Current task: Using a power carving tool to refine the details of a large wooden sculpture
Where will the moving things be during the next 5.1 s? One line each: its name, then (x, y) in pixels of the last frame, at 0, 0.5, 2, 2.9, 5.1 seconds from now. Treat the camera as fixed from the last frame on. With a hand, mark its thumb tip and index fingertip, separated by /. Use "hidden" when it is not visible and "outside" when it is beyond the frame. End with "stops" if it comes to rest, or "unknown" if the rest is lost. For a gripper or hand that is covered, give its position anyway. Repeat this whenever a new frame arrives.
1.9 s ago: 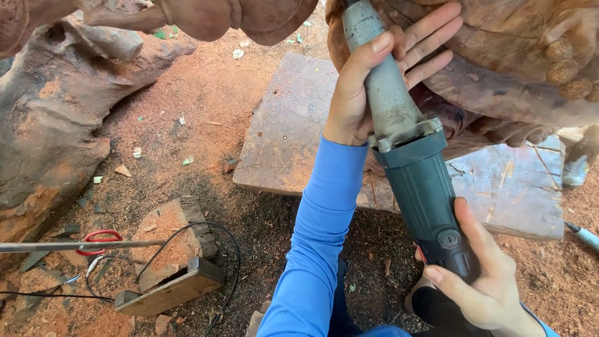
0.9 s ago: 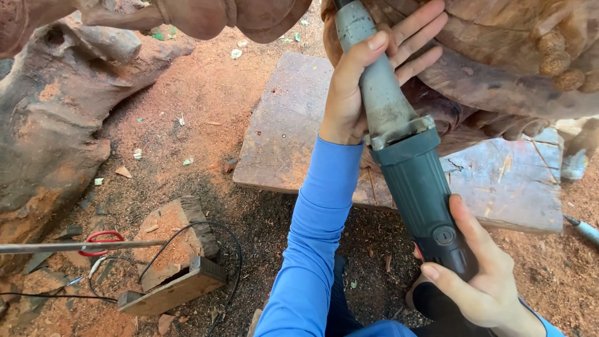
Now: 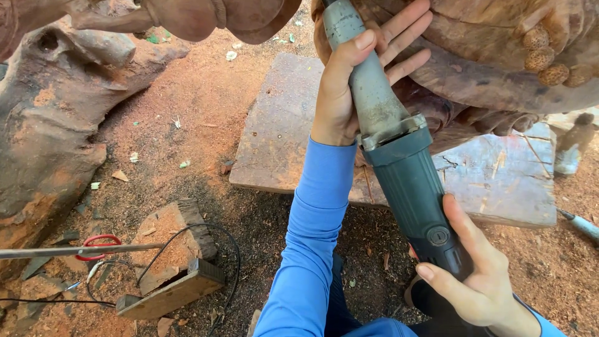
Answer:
green and silver die grinder: (398, 147) (396, 151) (390, 140) (418, 183) (325, 219)
left hand: (372, 42)/(388, 55) (371, 40)/(382, 54) (375, 41)/(387, 65) (414, 93)/(429, 80) (292, 176)/(289, 173)
right hand: (423, 270)/(450, 200) (422, 273)/(451, 203) (412, 259)/(437, 189) (449, 279)/(469, 219) outside

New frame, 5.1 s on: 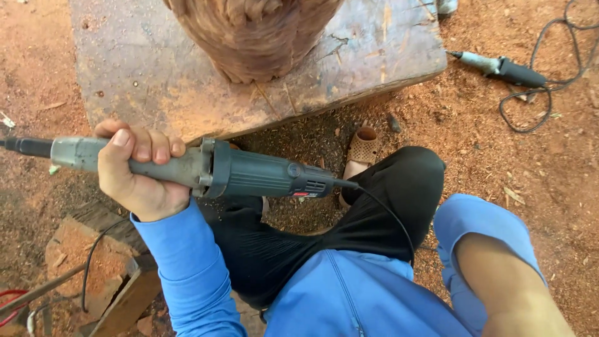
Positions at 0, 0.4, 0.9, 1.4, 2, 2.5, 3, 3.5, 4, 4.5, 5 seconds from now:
green and silver die grinder: (206, 168) (205, 173) (221, 178) (288, 145) (211, 46) (183, 26) (176, 23) (175, 25) (174, 20) (178, 21) (181, 21)
left hand: (126, 137)/(120, 134) (127, 138)/(120, 137) (147, 132)/(125, 125) (220, 39)/(220, 32) outside outside outside outside outside outside outside
right hand: outside (578, 302)/(545, 269) (493, 226)/(454, 208) (379, 247)/(360, 151) (315, 187)/(311, 86) (289, 177)/(290, 68) (288, 180)/(284, 68) (287, 184)/(284, 66) (289, 179)/(285, 63) (289, 175)/(287, 62) (292, 175)/(288, 64)

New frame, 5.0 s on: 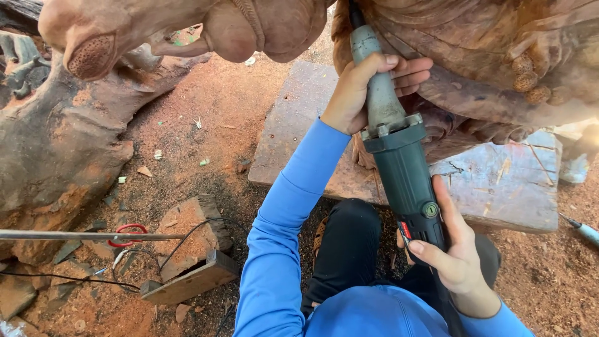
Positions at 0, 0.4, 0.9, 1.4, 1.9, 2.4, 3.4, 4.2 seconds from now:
left hand: (396, 62)/(398, 71) (395, 62)/(407, 69) (390, 67)/(406, 68) (392, 66)/(390, 77) (390, 70)/(387, 78) (391, 66)/(393, 77) (393, 65)/(410, 73) (392, 65)/(413, 71)
right hand: (414, 243)/(438, 179) (412, 242)/(437, 179) (413, 243)/(437, 179) (413, 236)/(433, 177) (409, 232)/(429, 176) (411, 237)/(433, 178) (407, 239)/(432, 179) (409, 235)/(430, 178)

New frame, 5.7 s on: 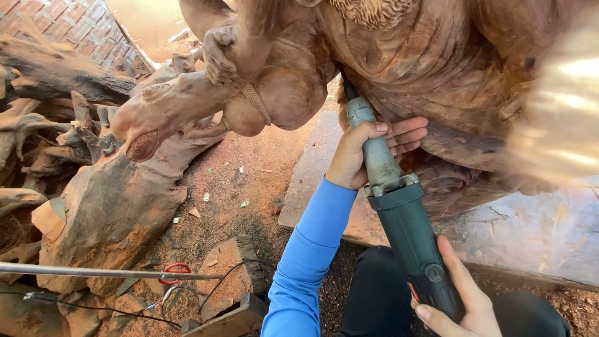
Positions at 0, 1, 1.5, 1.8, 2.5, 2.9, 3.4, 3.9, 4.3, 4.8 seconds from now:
green and silver die grinder: (396, 197) (394, 203) (393, 208) (394, 209) (410, 204) (406, 189) (406, 191) stops
left hand: (386, 128)/(385, 139) (380, 136)/(404, 131) (380, 137)/(396, 123) (382, 139)/(396, 124) (395, 127)/(408, 117) (388, 110)/(402, 99) (388, 113)/(399, 104) (387, 112)/(400, 105) (388, 114)/(404, 103) (390, 118)/(405, 100)
right hand: (416, 303)/(441, 238) (421, 300)/(434, 236) (420, 307)/(435, 243) (422, 309)/(437, 244) (436, 294)/(460, 238) (434, 282)/(456, 223) (436, 283)/(458, 226) (435, 282)/(458, 226) (438, 286)/(460, 226) (438, 288)/(460, 232)

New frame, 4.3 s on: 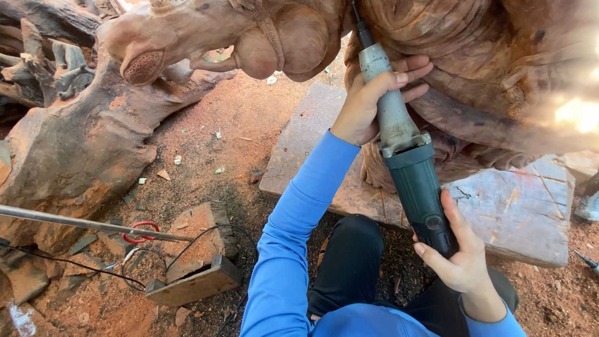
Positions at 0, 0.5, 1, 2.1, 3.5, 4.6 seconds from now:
green and silver die grinder: (409, 155) (408, 159) (408, 178) (392, 239) (471, 230) (468, 231)
left hand: (405, 75)/(421, 66) (405, 79)/(422, 64) (410, 104)/(424, 90) (390, 190)/(390, 188) (463, 162)/(481, 153) (460, 166)/(474, 160)
right hand: (419, 246)/(446, 193) (418, 248)/(446, 198) (421, 265)/(447, 215) (407, 306)/(424, 262) outside/(523, 282) (485, 333)/(517, 279)

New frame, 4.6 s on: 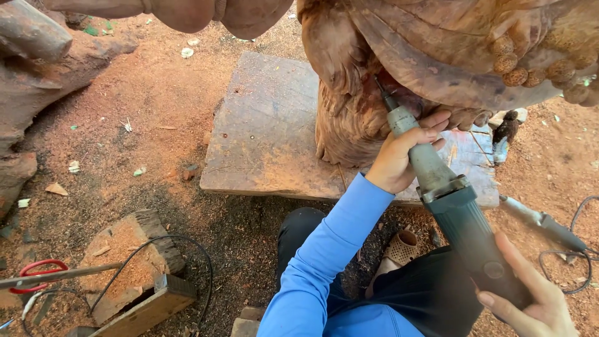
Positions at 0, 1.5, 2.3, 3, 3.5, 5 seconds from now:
left hand: (433, 132)/(445, 124) (437, 137)/(448, 119) (436, 135)/(448, 121) (430, 134)/(441, 130) (429, 134)/(433, 137) (431, 135)/(445, 120)

